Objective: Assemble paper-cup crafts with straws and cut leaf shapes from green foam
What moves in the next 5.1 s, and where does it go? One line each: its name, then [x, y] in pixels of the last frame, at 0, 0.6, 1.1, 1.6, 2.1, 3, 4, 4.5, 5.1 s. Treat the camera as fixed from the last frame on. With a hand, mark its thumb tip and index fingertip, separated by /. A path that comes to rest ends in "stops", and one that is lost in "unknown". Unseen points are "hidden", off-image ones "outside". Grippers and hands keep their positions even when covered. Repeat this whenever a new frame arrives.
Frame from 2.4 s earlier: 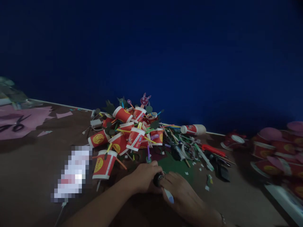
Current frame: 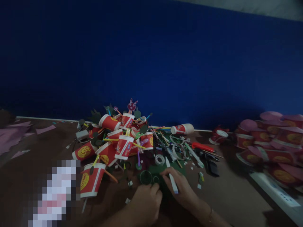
white marker pen: [172, 178] [166, 158] [170, 167] [167, 166] [165, 163] [165, 165] [165, 166] [160, 170] [161, 159]
green foam sheet: [161, 178] [161, 179] [161, 181] [161, 181] [161, 181] [161, 179] [158, 177] [156, 178] [156, 174]
left hand: [157, 205]/[160, 200] [165, 211]/[166, 198] [167, 217]/[168, 203] [168, 214]/[168, 204] [172, 209]/[170, 201] [159, 195]/[163, 186] [163, 195]/[161, 184] [160, 194]/[160, 183] [159, 190]/[159, 181]
right hand: [166, 176]/[164, 177] [169, 156]/[160, 156] [160, 163]/[163, 167] [158, 164]/[163, 168] [158, 159]/[162, 164] [157, 161]/[162, 166] [156, 163]/[152, 164] [152, 166]/[148, 159] [153, 158]/[152, 158]

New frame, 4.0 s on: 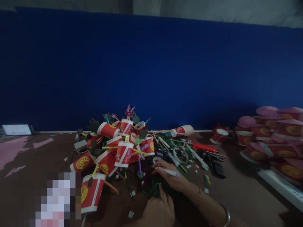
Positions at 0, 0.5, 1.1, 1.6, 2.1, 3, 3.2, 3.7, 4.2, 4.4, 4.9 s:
white marker pen: [168, 172] [163, 176] [164, 164] [165, 169] [165, 169] [164, 167] [165, 166] [165, 166] [165, 168] stops
left hand: [169, 205]/[167, 192] [166, 204]/[165, 191] [164, 199]/[163, 189] [169, 201]/[166, 193] [168, 202]/[165, 193] [170, 202]/[167, 193] [170, 202]/[167, 194] [168, 203]/[165, 194] [167, 202]/[165, 193] [168, 205]/[166, 194] [169, 202]/[166, 194]
right hand: [158, 168]/[155, 170] [155, 172]/[150, 166] [155, 164]/[154, 164] [157, 166]/[163, 169] [157, 168]/[161, 170] [155, 166]/[160, 169] [155, 165]/[160, 168] [155, 165]/[159, 168] [157, 165]/[161, 169] stops

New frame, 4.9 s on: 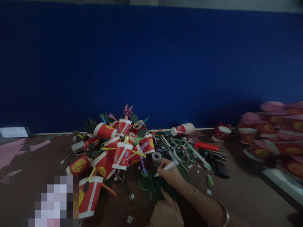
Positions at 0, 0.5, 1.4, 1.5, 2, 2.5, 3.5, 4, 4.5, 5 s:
right hand: [159, 169]/[163, 170] [159, 167]/[163, 170] [161, 168]/[165, 170] [161, 169]/[165, 171] [160, 166]/[164, 169] [160, 162]/[164, 167] [162, 165]/[166, 168] [163, 167]/[166, 169] [161, 168]/[166, 170] [157, 169]/[162, 171]

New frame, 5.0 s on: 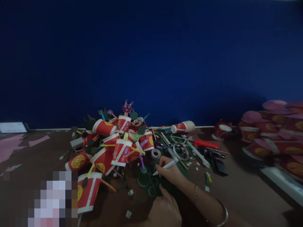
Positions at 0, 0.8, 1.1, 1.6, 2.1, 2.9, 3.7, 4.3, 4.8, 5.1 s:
right hand: [156, 166]/[161, 168] [156, 166]/[161, 168] [156, 166]/[161, 169] [155, 164]/[160, 167] [155, 164]/[160, 167] [158, 163]/[163, 166] [160, 164]/[165, 167] [160, 165]/[165, 167] [160, 162]/[164, 165] [160, 161]/[164, 165]

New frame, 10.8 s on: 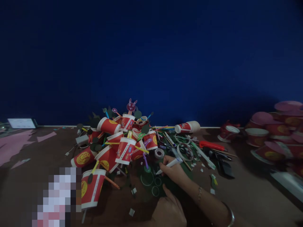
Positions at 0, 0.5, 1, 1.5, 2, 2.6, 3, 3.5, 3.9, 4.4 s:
right hand: [160, 164]/[165, 167] [159, 161]/[164, 166] [159, 161]/[164, 166] [166, 163]/[170, 165] [165, 165]/[169, 166] [164, 162]/[168, 165] [164, 161]/[168, 164] [166, 163]/[170, 165] [156, 166]/[161, 169] [157, 164]/[161, 170]

